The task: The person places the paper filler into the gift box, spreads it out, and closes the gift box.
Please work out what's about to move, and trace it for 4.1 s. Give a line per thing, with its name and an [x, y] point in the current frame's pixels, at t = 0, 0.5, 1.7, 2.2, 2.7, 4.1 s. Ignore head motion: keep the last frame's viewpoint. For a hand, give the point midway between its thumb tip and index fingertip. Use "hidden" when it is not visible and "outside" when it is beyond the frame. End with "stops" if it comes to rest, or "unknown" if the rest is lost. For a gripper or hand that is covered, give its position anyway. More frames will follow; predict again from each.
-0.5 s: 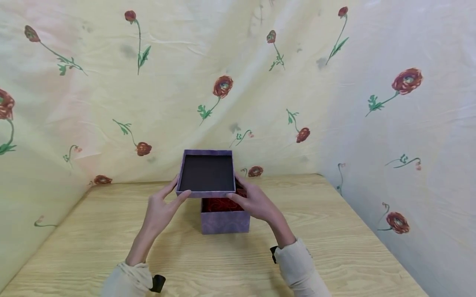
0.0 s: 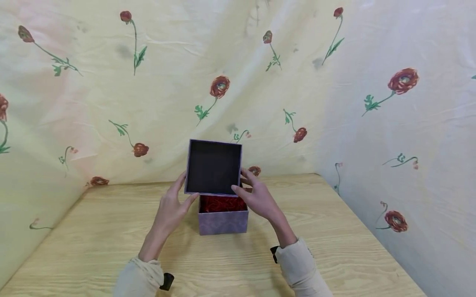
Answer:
purple gift box lid with ribbon bow: [214, 167] [217, 167] [218, 174] [220, 182] [221, 189] [223, 195]
left hand: [200, 183] [199, 176] [203, 174] [207, 190] [209, 197] [211, 203]
right hand: [243, 176] [248, 170] [250, 173] [249, 186] [249, 194] [251, 200]

